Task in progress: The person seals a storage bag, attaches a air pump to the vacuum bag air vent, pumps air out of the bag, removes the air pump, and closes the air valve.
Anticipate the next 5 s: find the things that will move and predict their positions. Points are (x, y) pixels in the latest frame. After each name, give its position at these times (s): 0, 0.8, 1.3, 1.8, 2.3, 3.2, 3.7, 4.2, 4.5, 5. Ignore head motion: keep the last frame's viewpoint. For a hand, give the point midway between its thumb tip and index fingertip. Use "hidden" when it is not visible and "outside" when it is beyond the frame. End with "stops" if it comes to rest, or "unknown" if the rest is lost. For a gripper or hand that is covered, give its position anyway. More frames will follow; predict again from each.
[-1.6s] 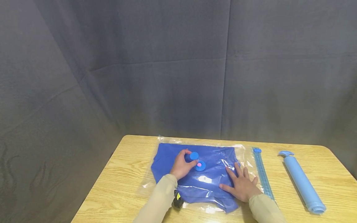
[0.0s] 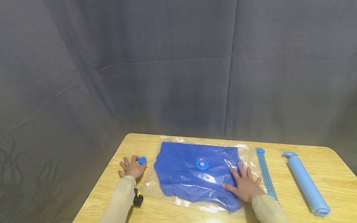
left hand: (146, 159) (146, 159) (144, 158) (165, 157) (175, 166) unknown

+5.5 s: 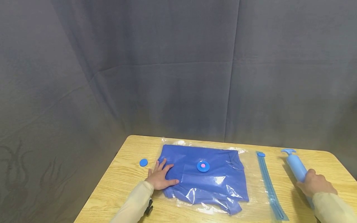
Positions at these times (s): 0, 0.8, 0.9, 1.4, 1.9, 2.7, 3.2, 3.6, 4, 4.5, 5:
light blue hand air pump: (301, 177) (293, 163) (292, 162) (281, 157) (267, 155) (243, 150) (233, 150) (223, 150) (215, 150) (210, 151) (209, 152)

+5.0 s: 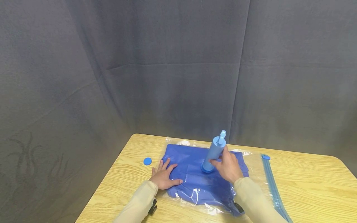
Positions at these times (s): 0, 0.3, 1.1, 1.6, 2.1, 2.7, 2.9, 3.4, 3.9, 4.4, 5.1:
right hand: (213, 152) (213, 153) (209, 151) (209, 151) (209, 151) (209, 152) (210, 144) (209, 138) stops

